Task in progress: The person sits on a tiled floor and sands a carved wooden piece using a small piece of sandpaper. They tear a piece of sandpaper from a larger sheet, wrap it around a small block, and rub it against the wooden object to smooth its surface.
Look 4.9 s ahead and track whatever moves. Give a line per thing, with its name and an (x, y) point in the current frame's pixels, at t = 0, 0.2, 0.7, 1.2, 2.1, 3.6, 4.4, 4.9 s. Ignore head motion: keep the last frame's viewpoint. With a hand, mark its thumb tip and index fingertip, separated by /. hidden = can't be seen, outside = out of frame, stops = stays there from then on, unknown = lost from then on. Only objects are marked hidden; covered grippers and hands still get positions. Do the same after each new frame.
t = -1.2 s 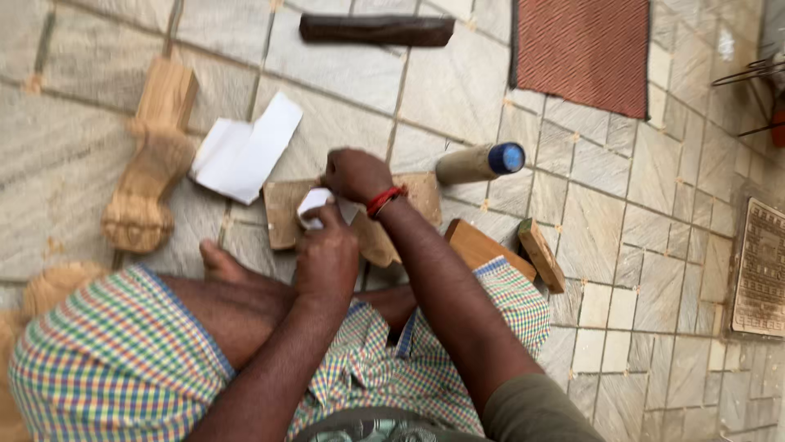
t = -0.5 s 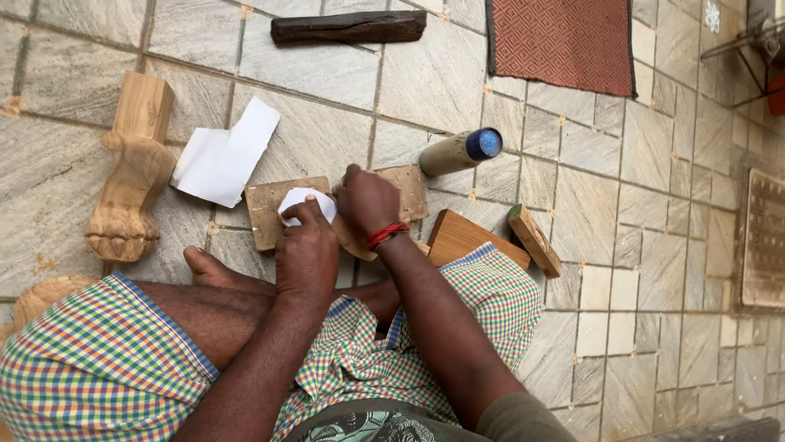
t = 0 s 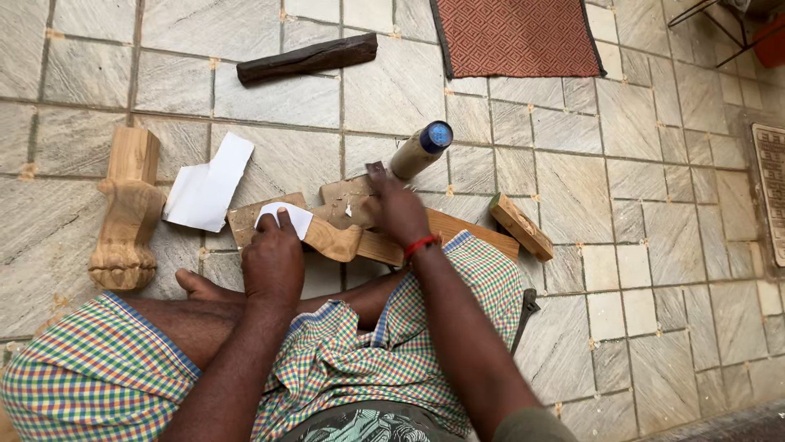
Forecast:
white paper template: (285, 220) (291, 218) (321, 162) (314, 164) (332, 199) (325, 188) (351, 192) (387, 228)
partly carved wooden leg: (337, 239) (338, 238) (322, 217) (311, 231) (263, 221) (258, 210) (273, 212) (273, 212)
thin dark pen: hidden hidden (391, 261) (391, 261) (381, 252) (398, 189) (427, 212) (454, 234)
left hand: (281, 242)/(271, 212) (285, 245)/(277, 212) (305, 182)/(315, 157) (326, 201)/(316, 157) (308, 216)/(336, 195) (321, 240)/(321, 190) (328, 224)/(316, 186) (341, 218)/(366, 227)
right hand: (363, 204)/(373, 181) (348, 270)/(350, 215) (311, 242)/(341, 214) (289, 254)/(310, 221) (389, 261)/(395, 247) (429, 163)/(387, 168) (369, 194)/(370, 196) (414, 234)/(412, 230)

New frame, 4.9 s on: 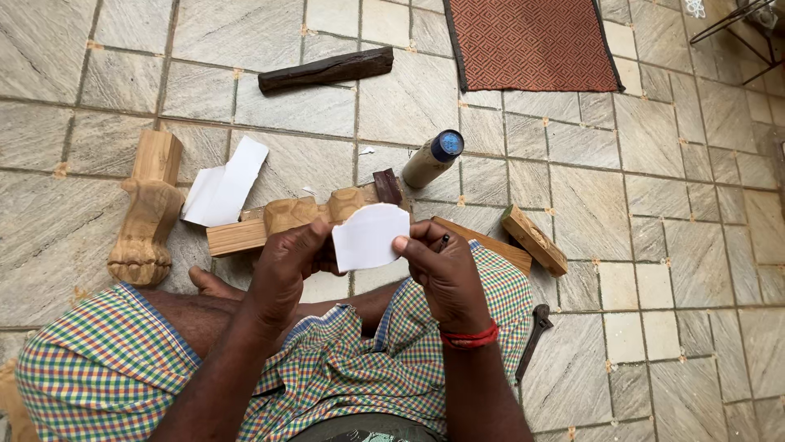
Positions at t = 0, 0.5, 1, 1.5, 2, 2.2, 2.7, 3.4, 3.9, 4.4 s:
white paper template: (370, 237) (322, 205) (320, 193) (329, 184) (323, 183) (314, 178) (307, 174) (303, 172) (306, 176) (290, 192)
dark brown folded sandpaper: (386, 185) (376, 179) (366, 185) (377, 180) (375, 183) (370, 184) (363, 188) (360, 188) (357, 209) (339, 242)
thin dark pen: (440, 243) (423, 230) (406, 217) (390, 205) (388, 214) (382, 214) (370, 216) (369, 220) (367, 234) (335, 276)
left hand: (321, 225)/(351, 236) (322, 203)/(322, 196) (321, 198)/(315, 187) (331, 187)/(337, 190) (334, 185)/(334, 181) (337, 184)/(336, 183) (321, 173)/(333, 181) (320, 173)/(327, 180) (324, 179)/(329, 185) (304, 191)/(304, 192)
right hand: (398, 243)/(397, 239) (374, 185)/(392, 179) (369, 191)/(361, 205) (371, 195)/(360, 180) (371, 201)/(363, 177) (363, 201)/(353, 182) (353, 205)/(342, 187) (349, 208)/(338, 193) (348, 217)/(337, 206) (344, 243)/(338, 249)

